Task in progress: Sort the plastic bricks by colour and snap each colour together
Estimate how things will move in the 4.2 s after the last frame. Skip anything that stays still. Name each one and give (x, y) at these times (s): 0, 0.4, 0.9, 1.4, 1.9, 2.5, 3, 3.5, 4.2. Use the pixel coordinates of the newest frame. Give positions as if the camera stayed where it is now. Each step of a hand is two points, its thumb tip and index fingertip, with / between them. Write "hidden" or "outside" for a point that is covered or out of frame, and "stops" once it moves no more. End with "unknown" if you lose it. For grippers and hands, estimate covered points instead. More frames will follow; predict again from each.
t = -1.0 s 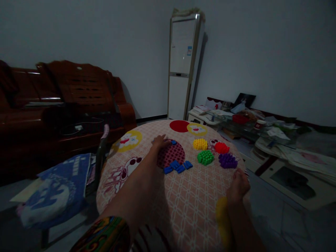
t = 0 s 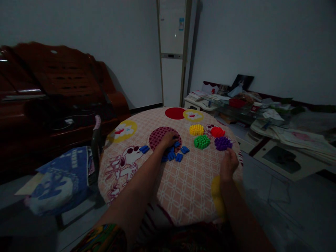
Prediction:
blue brick: (144, 149) (144, 149) (144, 149) (145, 150) (145, 147) (170, 149) (197, 150) (204, 156) (208, 154)
blue brick cluster: hidden hidden (195, 157) (216, 153) (216, 152) (213, 155) stops
left hand: (176, 141)/(179, 138) (174, 143)/(176, 144) (166, 139)/(168, 138) (152, 144)/(148, 139) (144, 155)/(143, 148) (149, 147)/(145, 147) (199, 153)/(199, 150) (203, 160)/(206, 158) (206, 158)/(210, 152)
right hand: (227, 152)/(226, 148) (189, 151)/(186, 145) (193, 157)/(190, 153) (218, 153)/(217, 150) (216, 154)/(214, 151) (212, 157)/(212, 156) stops

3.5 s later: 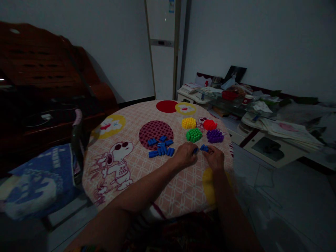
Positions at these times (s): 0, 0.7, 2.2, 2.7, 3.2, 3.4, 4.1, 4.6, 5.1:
blue brick: (169, 142) (169, 142) hidden hidden hidden hidden hidden hidden (190, 144)
blue brick: (163, 139) (163, 139) hidden (171, 131) (197, 142) (198, 144) hidden hidden hidden
left hand: (195, 154)/(198, 151) (198, 151)/(201, 146) (166, 135)/(166, 134) (176, 133)/(178, 131) (197, 144)/(199, 141) (197, 146)/(200, 142) (179, 138)/(181, 136) (170, 141)/(173, 139) (189, 145)/(188, 143)

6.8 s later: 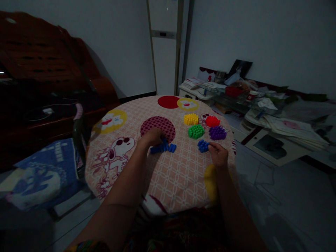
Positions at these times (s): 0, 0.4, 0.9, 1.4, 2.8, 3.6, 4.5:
blue brick: hidden (174, 134) (193, 140) (193, 141) hidden hidden hidden
blue brick pair: (164, 148) (164, 148) (164, 148) (164, 148) (165, 147) (213, 159) hidden
right hand: (209, 146)/(208, 143) (209, 146)/(208, 143) (209, 146)/(208, 143) (209, 146)/(208, 143) (214, 144)/(209, 144) (219, 143)/(212, 145) (218, 142)/(211, 145)

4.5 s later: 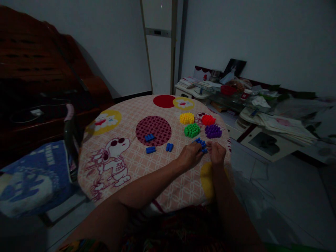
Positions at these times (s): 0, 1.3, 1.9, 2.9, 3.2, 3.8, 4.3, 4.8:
blue brick: (149, 138) (149, 138) (149, 138) (149, 138) (149, 138) (170, 141) (190, 145) (190, 143)
blue brick: (170, 147) (177, 137) (192, 146) hidden hidden hidden hidden hidden
left hand: (202, 153)/(201, 153) (176, 143)/(179, 137) (192, 150)/(194, 147) (198, 150)/(196, 144) (170, 132)/(169, 129) (152, 139)/(150, 135) (190, 149)/(192, 148) (191, 154)/(189, 142)

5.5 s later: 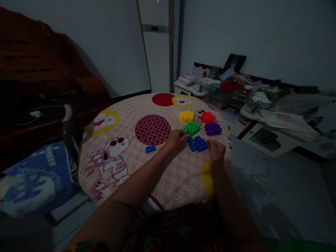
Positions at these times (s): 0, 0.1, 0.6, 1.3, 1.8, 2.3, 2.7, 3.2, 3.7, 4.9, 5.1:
yellow brick cluster: (186, 116) (186, 116) (186, 116) (186, 116) (186, 116) (186, 116) (186, 116) (186, 116) (186, 116) (183, 117) (170, 118)
red brick cluster: (208, 118) (208, 118) (208, 118) (208, 118) (208, 118) (208, 118) (208, 118) (208, 118) (208, 118) (194, 120) (180, 124)
green brick cluster: (192, 128) (192, 128) (192, 128) (192, 128) (192, 128) (192, 128) (192, 128) (192, 128) (184, 127) (162, 120) (159, 120)
purple brick cluster: (213, 129) (213, 129) (213, 129) (213, 129) (213, 129) (213, 129) (213, 129) (213, 129) (197, 129) (149, 126) (149, 126)
blue brick cluster: (198, 143) (198, 143) (198, 143) (198, 143) (198, 143) (198, 143) (201, 144) (202, 142) (186, 138) (147, 119) (148, 117)
blue brick: (150, 148) (150, 148) (150, 148) (150, 150) (150, 151) (194, 152) hidden hidden hidden hidden hidden
left hand: (189, 137)/(186, 139) (189, 137)/(186, 141) (191, 138)/(189, 140) (175, 131)/(178, 129) (152, 151)/(153, 149) (193, 152)/(191, 149) (199, 153)/(197, 147) (205, 160)/(210, 144) (187, 141)/(188, 136) (155, 127)/(148, 118) (154, 123)/(150, 116)
right hand: (212, 139)/(206, 142) (212, 139)/(206, 142) (211, 139)/(206, 142) (212, 139)/(206, 142) (211, 139)/(206, 142) (212, 139)/(206, 142) (211, 139)/(206, 142) (218, 138)/(213, 139) (196, 125)/(197, 122) (190, 114)/(190, 113) (172, 118)/(171, 115)

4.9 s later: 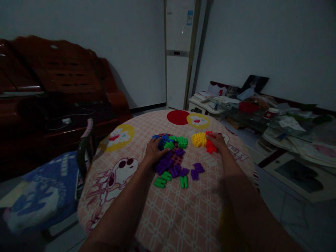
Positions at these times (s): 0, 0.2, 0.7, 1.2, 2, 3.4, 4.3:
yellow brick cluster: (199, 139) (185, 140) (172, 159) (172, 159) (164, 152) hidden hidden
red brick cluster: (211, 143) (195, 147) (176, 153) (176, 153) (169, 162) (167, 155) (167, 155)
blue brick cluster: (161, 141) (162, 139) (157, 138) (156, 137) (156, 137) (156, 137) (160, 134)
left hand: (168, 149)/(162, 138) (167, 145)/(165, 136) (160, 141)/(157, 134) (152, 142)/(149, 138) unknown
right hand: (207, 137)/(207, 135) (187, 141)/(186, 136) (180, 134)/(180, 127) (187, 134)/(186, 132) (167, 152)/(162, 143) (202, 150)/(201, 145) (185, 156)/(182, 149)

